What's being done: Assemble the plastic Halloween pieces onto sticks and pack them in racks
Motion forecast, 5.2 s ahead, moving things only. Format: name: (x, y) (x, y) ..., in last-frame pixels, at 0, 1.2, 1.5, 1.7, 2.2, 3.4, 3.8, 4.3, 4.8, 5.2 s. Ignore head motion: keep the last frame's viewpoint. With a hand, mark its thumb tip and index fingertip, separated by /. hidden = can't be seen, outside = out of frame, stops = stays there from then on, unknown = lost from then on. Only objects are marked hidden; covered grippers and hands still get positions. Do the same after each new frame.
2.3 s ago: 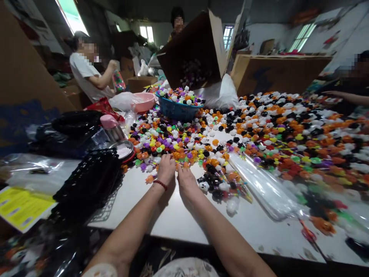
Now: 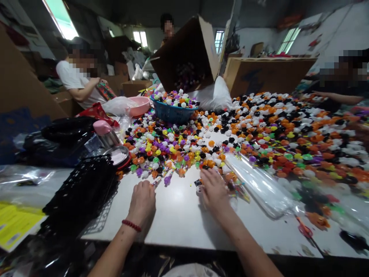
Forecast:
stick with orange pumpkin: hidden (191, 188) (188, 190) (183, 195) (186, 199) (190, 215) (193, 216) (191, 217) (191, 210) (190, 212)
white ghost piece: hidden (181, 154) (171, 185) (172, 194) (175, 199) (183, 210) (185, 211) (188, 215) (185, 209) (185, 208)
left hand: (154, 187)/(155, 189) (185, 155)/(182, 152) (172, 184)/(173, 182) (172, 192)/(176, 190) (177, 197)/(180, 195) (182, 198)/(182, 212) (184, 200)/(183, 213) (186, 201)/(185, 216) (184, 194)/(188, 204) (183, 197)/(187, 205)
right hand: (203, 185)/(199, 172) (197, 193)/(195, 178) (191, 197)/(189, 180) (187, 201)/(184, 190) (191, 204)/(186, 196) (191, 217)/(190, 218) (194, 217)/(193, 217) (191, 218)/(190, 220) (192, 214)/(189, 206) (192, 215)/(192, 212)

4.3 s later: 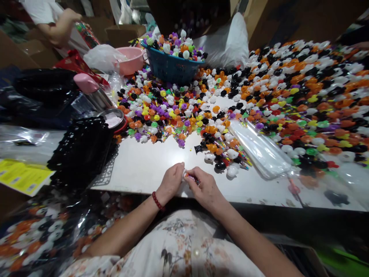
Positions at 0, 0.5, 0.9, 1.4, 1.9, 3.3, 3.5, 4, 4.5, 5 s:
stick with orange pumpkin: (188, 175) (188, 171) (187, 172) (189, 172) (189, 174) (194, 176) (194, 178) (194, 182) (192, 180) (191, 179)
left hand: (184, 163)/(182, 175) (182, 157)/(185, 166) (180, 159)/(184, 167) (181, 158)/(186, 167) (182, 159)/(186, 169) (189, 161)/(192, 172) (189, 163)/(191, 174) (192, 167)/(191, 178) (191, 163)/(189, 175) (193, 162)/(192, 176)
right hand: (187, 176)/(187, 178) (188, 174)/(186, 167) (189, 174)/(189, 172) (191, 176)/(188, 171) (192, 176)/(189, 174) (196, 179)/(194, 176) (195, 179)/(193, 180) (196, 182)/(194, 185) (195, 180)/(194, 180) (193, 178)/(194, 177)

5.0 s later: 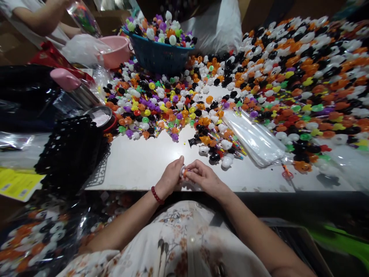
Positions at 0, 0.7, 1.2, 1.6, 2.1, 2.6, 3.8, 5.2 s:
stick with orange pumpkin: (185, 173) (185, 174) (187, 167) (189, 163) (190, 158) stops
white ghost piece: (183, 171) (186, 156) (188, 146) (185, 151) (182, 158) stops
stick with purple pumpkin: (175, 138) (175, 138) (175, 138) (169, 138) (154, 127) (153, 125) (171, 144) (171, 144)
stick with round white topper: hidden hidden hidden hidden hidden hidden (198, 157) (205, 150)
left hand: (185, 157)/(185, 171) (180, 159)/(181, 174) (171, 141)/(173, 135) (171, 140)/(171, 139) (160, 129)/(161, 127) (161, 127)/(162, 127) (173, 133)/(176, 125) (185, 100)/(180, 101)
right hand: (185, 173)/(187, 171) (183, 173)/(183, 176) (195, 144)/(192, 137) (178, 148)/(176, 149) (183, 120)/(178, 109) (181, 107)/(182, 107) (190, 160)/(190, 155) (197, 145)/(195, 139)

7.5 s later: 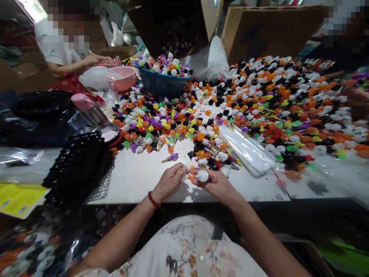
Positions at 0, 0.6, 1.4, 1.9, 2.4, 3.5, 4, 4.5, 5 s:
stick with purple pumpkin: (174, 157) (174, 157) (176, 152) (187, 166) (184, 173) (176, 180) (175, 178) (183, 159) (184, 165)
stick with round white topper: (202, 176) (197, 181) (192, 161) (194, 169) (190, 177) (180, 186) (181, 182) (194, 163) (194, 167)
white ghost piece: hidden hidden hidden hidden hidden hidden (164, 109) (170, 156) (177, 164)
left hand: (186, 168)/(187, 176) (191, 169)/(186, 179) (175, 161)/(176, 164) (176, 139)/(175, 140) (174, 139)/(173, 143) (170, 109)/(168, 108) (169, 98)/(169, 109) (169, 140)/(174, 149) (177, 146)/(179, 159)
right hand: (194, 181)/(191, 174) (190, 184)/(191, 187) (184, 159)/(184, 150) (186, 171)/(186, 159) (178, 178)/(183, 184) (176, 185)/(178, 186) (176, 186)/(174, 170) (185, 161)/(184, 153) (186, 167)/(180, 162)

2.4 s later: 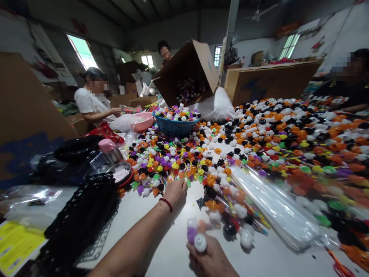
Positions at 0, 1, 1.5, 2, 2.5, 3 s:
stick with purple pumpkin: (192, 235) (183, 240) (182, 236) (192, 212) (193, 222) (189, 230)
stick with round white topper: (200, 242) (188, 251) (190, 246) (204, 221) (204, 230) (192, 243)
white ghost piece: hidden hidden (175, 150) (178, 204) (185, 216) (188, 227)
left hand: (184, 181)/(182, 185) (180, 149)/(178, 147) (179, 142)/(178, 150) (176, 188)/(181, 199) (184, 198)/(186, 213) (183, 210)/(188, 229)
right hand: (185, 243)/(191, 251) (183, 250)/(185, 252) (183, 252)/(181, 225) (194, 218)/(192, 205) (195, 228)/(188, 220) (196, 240)/(185, 238)

